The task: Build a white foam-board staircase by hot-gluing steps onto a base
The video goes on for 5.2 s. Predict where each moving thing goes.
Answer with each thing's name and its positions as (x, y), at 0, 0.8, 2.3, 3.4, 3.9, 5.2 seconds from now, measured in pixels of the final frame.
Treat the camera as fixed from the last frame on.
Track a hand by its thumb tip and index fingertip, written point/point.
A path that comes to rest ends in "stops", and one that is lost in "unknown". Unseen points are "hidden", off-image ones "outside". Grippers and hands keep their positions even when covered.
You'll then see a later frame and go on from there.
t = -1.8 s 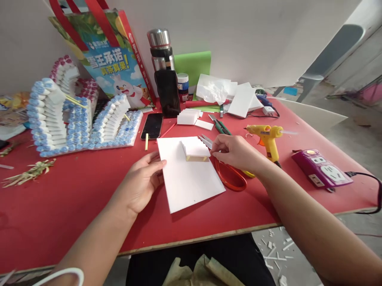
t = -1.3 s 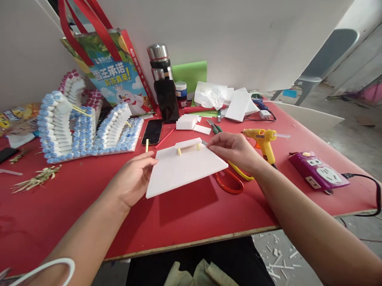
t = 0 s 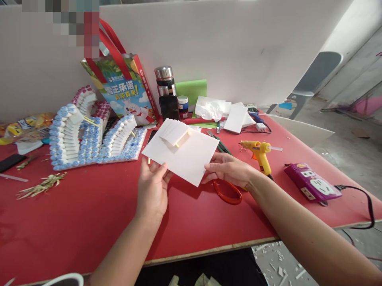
white foam-board base with steps: (180, 151) (185, 189) (180, 184) stops
yellow hot glue gun: (258, 151) (258, 151) (260, 140) (243, 127) (238, 129) (213, 134)
small white foam step piece: (203, 140) (203, 140) (203, 140) (203, 140) (179, 131) (188, 151)
left hand: (171, 163)/(157, 150) (149, 146)/(147, 147) (145, 151)/(153, 155) (198, 137)/(201, 139) (172, 133)/(183, 134) (176, 152)/(183, 150)
right hand: (207, 167)/(197, 160) (189, 157)/(187, 157) (248, 145)/(246, 149) (232, 130)/(230, 136) (226, 129)/(224, 137) (201, 133)/(204, 140)

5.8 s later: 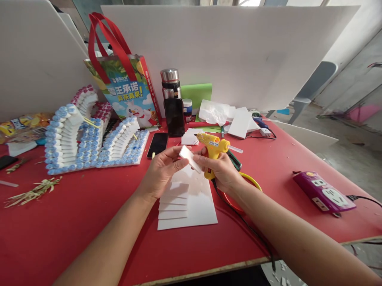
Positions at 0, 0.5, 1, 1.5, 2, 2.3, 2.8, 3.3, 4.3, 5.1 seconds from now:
yellow hot glue gun: (213, 147) (214, 145) (207, 152) (208, 151) (208, 151) (206, 153) (203, 156) (199, 160) (210, 150) (210, 151)
small white foam step piece: (190, 158) (169, 151) (176, 154) (178, 156) (178, 156) (177, 155) (176, 153) (173, 150) (178, 154) (178, 155)
left hand: (187, 158)/(188, 149) (163, 145)/(171, 143) (172, 150)/(179, 152) (174, 152)/(182, 152) (174, 151)/(182, 152) (173, 151)/(180, 152) (171, 150)/(178, 148) (170, 149)/(175, 146) (173, 153)/(179, 148) (173, 153)/(180, 148)
right hand: (196, 154)/(201, 158) (210, 141)/(209, 160) (200, 153)/(207, 174) (201, 152)/(208, 173) (201, 152)/(207, 172) (199, 155)/(207, 174) (196, 158)/(204, 177) (191, 164)/(201, 181) (202, 152)/(206, 171) (201, 153)/(209, 174)

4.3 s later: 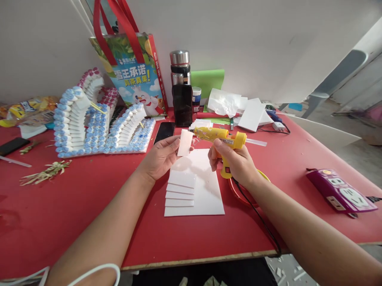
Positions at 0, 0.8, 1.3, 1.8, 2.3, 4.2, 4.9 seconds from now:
yellow hot glue gun: (223, 139) (223, 139) (219, 141) (214, 146) (210, 149) (274, 150) (273, 151)
small white foam step piece: (185, 143) (186, 144) (184, 142) (181, 140) (177, 136) (187, 141) (201, 158)
left hand: (181, 140)/(187, 136) (181, 141)/(188, 136) (180, 140)/(187, 136) (178, 137)/(184, 133) (172, 133)/(178, 129) (182, 140)/(188, 131) (197, 165)/(212, 148)
right hand: (215, 140)/(216, 161) (213, 142)/(220, 164) (210, 144)/(219, 165) (205, 150)/(212, 168) (201, 155)/(205, 170) (273, 168)/(280, 167) (208, 167)/(207, 156)

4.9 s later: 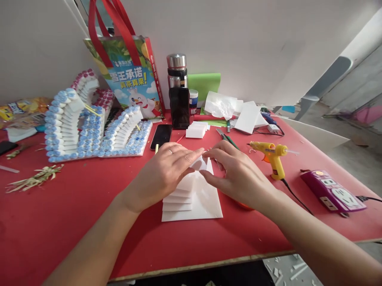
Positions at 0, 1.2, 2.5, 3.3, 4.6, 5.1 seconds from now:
small white foam step piece: (199, 162) (184, 176) stops
left hand: (195, 169)/(210, 152) (172, 170)/(158, 186) (172, 173)/(161, 186) (173, 174)/(166, 184) (175, 174)/(167, 183) (173, 168)/(167, 182)
right hand: (206, 171)/(205, 160) (192, 187)/(195, 177) (192, 182)/(197, 172) (188, 183)/(200, 188) (188, 182)/(200, 186) (188, 180)/(201, 187)

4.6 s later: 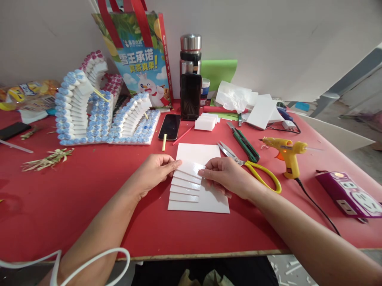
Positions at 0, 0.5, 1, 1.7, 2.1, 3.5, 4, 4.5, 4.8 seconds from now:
yellow hot glue gun: (286, 150) (286, 150) (286, 150) (286, 150) (286, 150) (282, 148) (303, 120) (242, 121) (245, 124)
small white foam step piece: hidden hidden hidden hidden hidden hidden (198, 124) (212, 128) (202, 127)
left hand: (184, 164)/(174, 172) (182, 158)/(175, 172) (185, 163)/(174, 172) (185, 162)/(174, 172) (177, 153)/(169, 165) (203, 126)/(203, 123) (202, 130)/(196, 125) (220, 135)/(211, 127) (210, 135)/(206, 129)
right hand: (197, 173)/(209, 178) (197, 171)/(210, 179) (198, 171)/(210, 179) (197, 171)/(210, 180) (211, 165)/(225, 177) (273, 154)/(290, 166) (289, 124)/(286, 127) (220, 128)/(231, 129) (225, 132)/(234, 131)

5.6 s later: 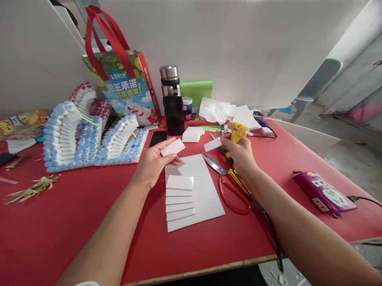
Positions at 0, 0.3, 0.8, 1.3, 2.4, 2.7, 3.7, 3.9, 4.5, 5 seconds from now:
yellow hot glue gun: (237, 133) (244, 129) (238, 131) (217, 141) (217, 142) (217, 142) (212, 148) stops
small white foam step piece: (173, 148) (172, 149) (166, 143) (170, 144) (176, 148) (177, 147) (183, 154) stops
left hand: (179, 154)/(175, 139) (181, 154)/(175, 139) (162, 139)/(172, 144) (165, 144)/(173, 142) (176, 153)/(174, 135) (178, 154)/(175, 136) (181, 154)/(187, 151) stops
right hand: (221, 139)/(227, 140) (226, 135)/(230, 137) (227, 131)/(225, 137) (209, 144)/(208, 157) (209, 144)/(209, 158) (209, 144)/(209, 158) (203, 151)/(207, 166) stops

